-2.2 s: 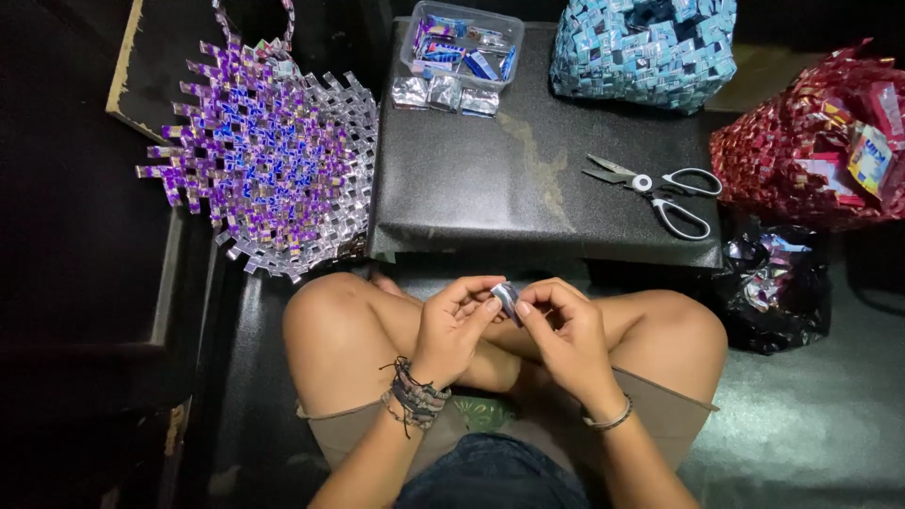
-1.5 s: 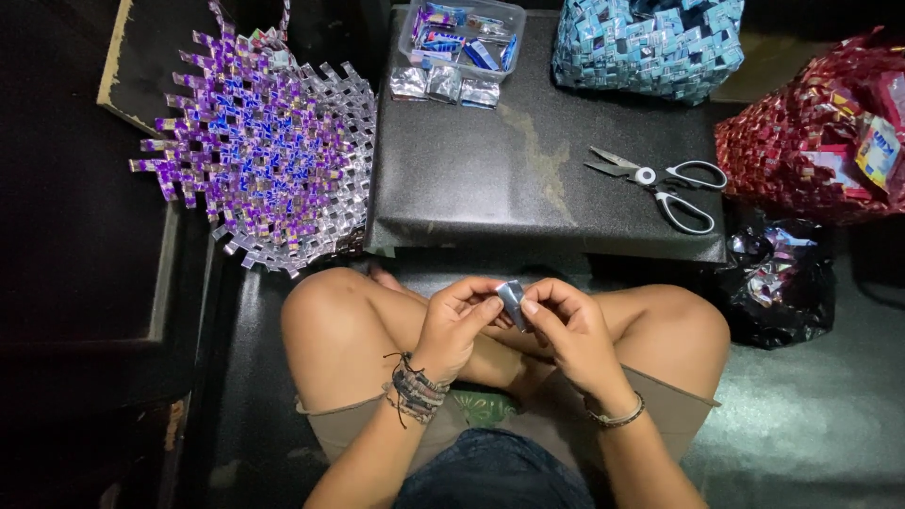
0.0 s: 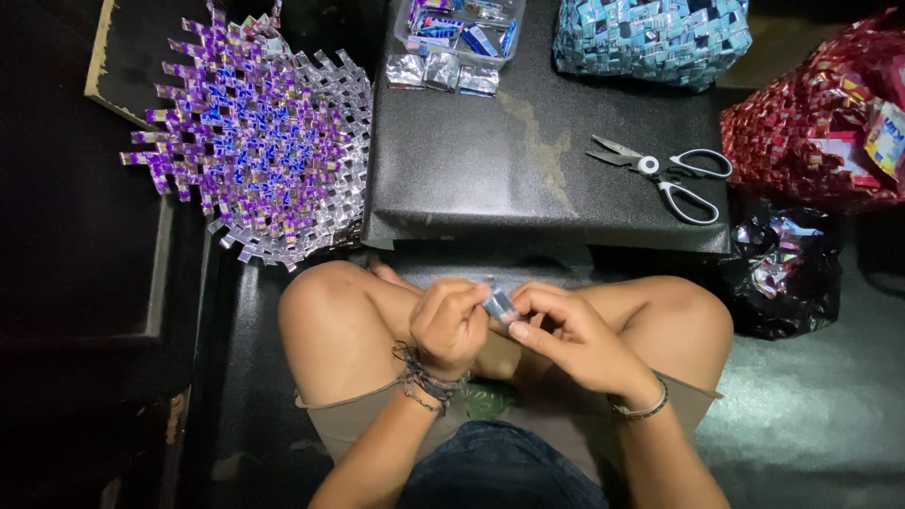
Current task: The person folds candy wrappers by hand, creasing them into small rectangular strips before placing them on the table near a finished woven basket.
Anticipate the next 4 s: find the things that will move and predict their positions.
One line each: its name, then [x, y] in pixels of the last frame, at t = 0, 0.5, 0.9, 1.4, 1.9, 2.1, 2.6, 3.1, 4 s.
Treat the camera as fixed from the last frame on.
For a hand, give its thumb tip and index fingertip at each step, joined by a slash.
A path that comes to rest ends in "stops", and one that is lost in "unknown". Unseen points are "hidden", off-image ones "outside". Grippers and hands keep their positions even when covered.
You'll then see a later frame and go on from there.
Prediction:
silver and blue candy wrapper: [499, 307] [530, 320] [534, 328] [541, 339] [540, 367] [532, 369] [520, 337] [527, 309] [521, 315]
left hand: [477, 285]/[489, 288] [507, 316]/[490, 317] [508, 323]/[504, 316] [527, 344]/[524, 330] [511, 371]/[517, 369] [493, 380]/[494, 372] [506, 337]/[488, 341] [505, 312]/[501, 318] [499, 313]/[497, 319]
right hand: [511, 331]/[518, 335] [541, 326]/[565, 307] [551, 333]/[574, 325] [555, 341]/[569, 332] [565, 393]/[562, 380] [577, 393]/[569, 387] [530, 350]/[547, 356] [542, 325]/[552, 319] [540, 337]/[538, 327]

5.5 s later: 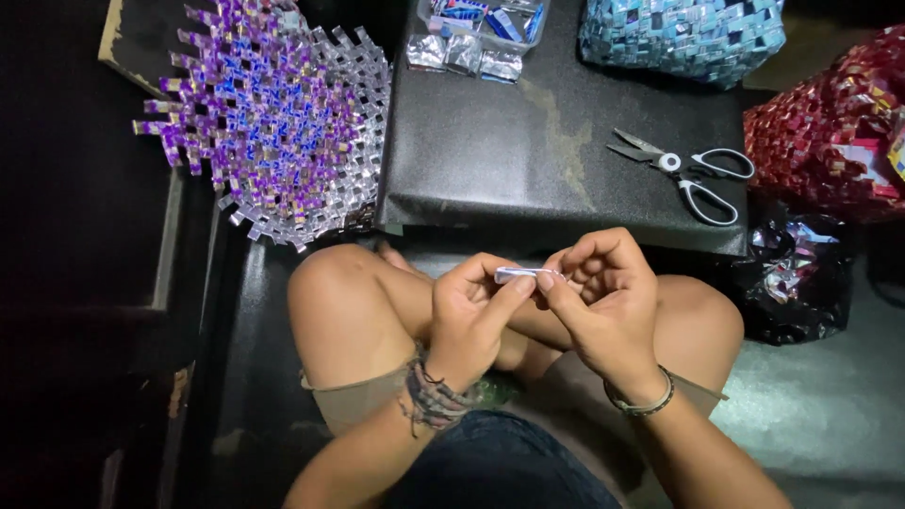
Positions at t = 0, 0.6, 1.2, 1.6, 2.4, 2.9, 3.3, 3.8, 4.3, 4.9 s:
silver and blue candy wrapper: [527, 274] [533, 279] [522, 296] [532, 276] [544, 295] [544, 290] [546, 285] [552, 282] [544, 266] [550, 257]
left hand: [538, 282]/[535, 276] [512, 273]/[522, 289] [522, 278]/[546, 286] [530, 288]/[534, 262] [524, 296]/[533, 295] [527, 292]/[537, 296] [525, 284]/[540, 281] [533, 290]/[552, 283] [531, 263]/[538, 260] [536, 253]/[536, 257]
right hand: [546, 275]/[571, 261] [563, 272]/[572, 244] [528, 293]/[530, 283] [543, 288]/[545, 273] [560, 301]/[555, 294] [559, 294]/[556, 290] [563, 291]/[562, 292] [573, 278]/[566, 284] [554, 266]/[546, 275] [564, 256]/[562, 259]

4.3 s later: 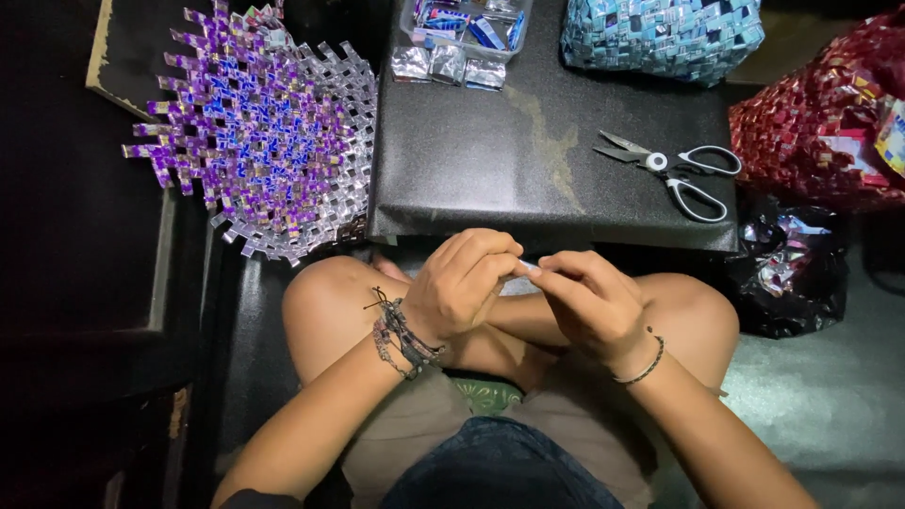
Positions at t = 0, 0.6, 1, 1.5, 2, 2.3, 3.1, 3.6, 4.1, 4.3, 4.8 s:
silver and blue candy wrapper: [529, 267] [535, 259] [538, 268] [530, 277] [532, 264] [530, 259] [532, 278] [531, 272] [548, 274] stops
left hand: [514, 265]/[522, 262] [520, 255]/[522, 259] [532, 267]/[523, 267] [516, 273]/[513, 268] [522, 267]/[522, 261] [511, 261]/[514, 243] [514, 267]/[508, 267] [518, 278]/[516, 269] [542, 280]/[541, 264] [541, 280]/[536, 248] [535, 274]/[536, 267]
right hand: [540, 268]/[532, 277] [549, 257]/[548, 260] [550, 263]/[551, 265] [545, 278]/[551, 279] [549, 265]/[547, 270] [545, 268]/[550, 258] [545, 275]/[538, 276] [553, 278]/[550, 276] [562, 276]/[567, 258] [554, 278]/[556, 269] [553, 267]/[549, 271]

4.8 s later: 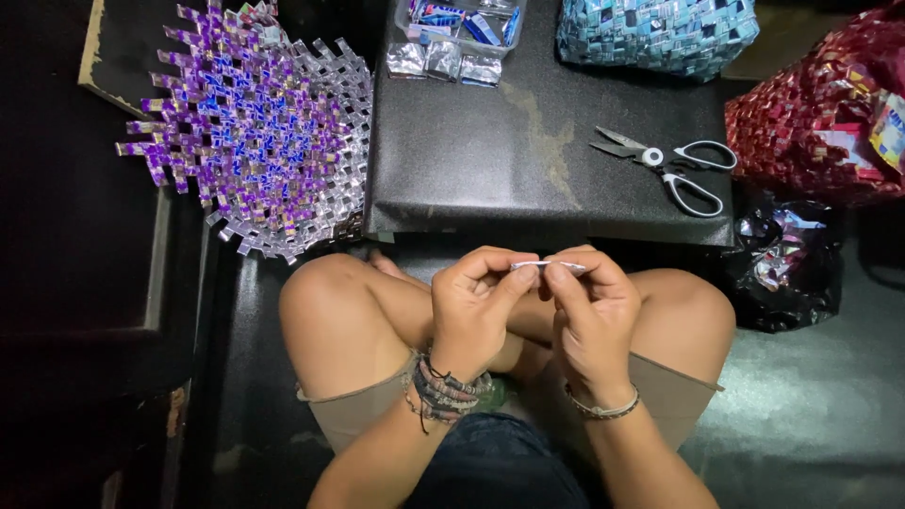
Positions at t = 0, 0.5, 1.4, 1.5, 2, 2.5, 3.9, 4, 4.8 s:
silver and blue candy wrapper: [547, 264] [543, 265] [548, 266] [547, 263] [544, 271] [545, 270] [531, 266] stops
left hand: [535, 271]/[536, 264] [522, 268]/[530, 258] [528, 279]/[533, 287] [530, 277]/[536, 282] [526, 279]/[534, 285] [525, 283]/[530, 289] [513, 285]/[521, 283] [518, 284]/[524, 285] [510, 284]/[513, 296]
right hand: [553, 264]/[548, 268] [575, 259]/[551, 249] [583, 258]/[570, 232] [550, 268]/[546, 253] [555, 245]/[554, 287] [586, 249]/[551, 272] [518, 275]/[525, 268] [511, 277]/[521, 287] [575, 245]/[547, 247]

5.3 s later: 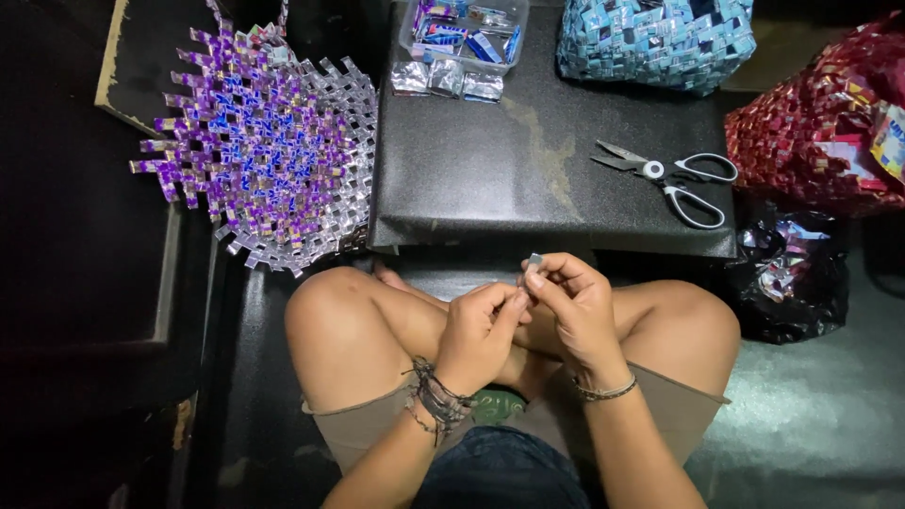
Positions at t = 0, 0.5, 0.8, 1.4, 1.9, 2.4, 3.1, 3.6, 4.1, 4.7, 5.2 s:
silver and blue candy wrapper: [529, 273] [527, 277] [525, 277] [523, 259] [524, 241] [579, 141] outside hidden hidden hidden hidden
silver and blue candy wrapper: [482, 86] [482, 86] [482, 86] [482, 86] [482, 86] [482, 86] [482, 86] [482, 86] [479, 126] [487, 152] [494, 144]
left hand: [524, 297]/[532, 320] [515, 295]/[525, 310] [519, 294]/[528, 307] [512, 285]/[522, 297] [516, 261]/[524, 276] [467, 140]/[471, 143] [453, 140]/[461, 133] [463, 134]/[466, 131] [437, 136]/[431, 128] [486, 166]/[469, 150] [497, 148]/[482, 145]
right hand: [527, 277]/[527, 270] [524, 270]/[521, 281] [540, 258]/[533, 264] [520, 256]/[516, 266] [540, 224]/[523, 229] [597, 133]/[601, 129] outside [548, 53]/[542, 47] [481, 141]/[477, 138] [504, 151]/[503, 131] [501, 151]/[506, 148]

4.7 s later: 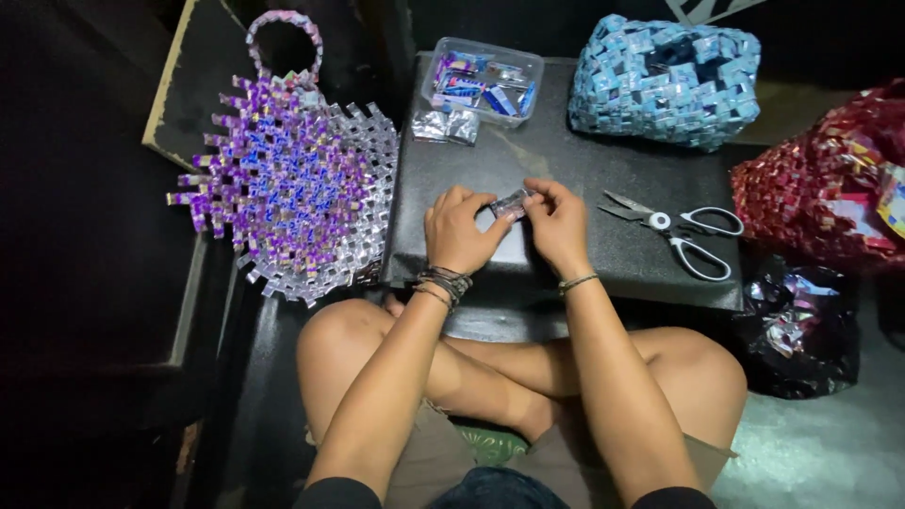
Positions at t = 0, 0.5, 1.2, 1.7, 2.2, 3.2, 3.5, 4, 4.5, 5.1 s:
silver and blue candy wrapper: [511, 205] [516, 200] [519, 207] [507, 207] [510, 204] [502, 244] [503, 253] [511, 251] [510, 216] [513, 209]
left hand: [510, 220]/[493, 203] [521, 204]/[507, 200] [510, 211]/[507, 210] [507, 210]/[510, 208] [502, 204]/[512, 201] [497, 235]/[495, 233] [502, 257]/[486, 249] [506, 252]/[494, 251] [499, 219]/[499, 191] [494, 209]/[504, 196]
right hand: [527, 205]/[526, 186] [524, 205]/[529, 202] [531, 206]/[533, 192] [527, 207]/[525, 201] [520, 207]/[527, 197] [515, 235]/[521, 241] [514, 257]/[526, 250] [520, 258]/[528, 253] [524, 220]/[524, 191] [519, 212]/[519, 196]

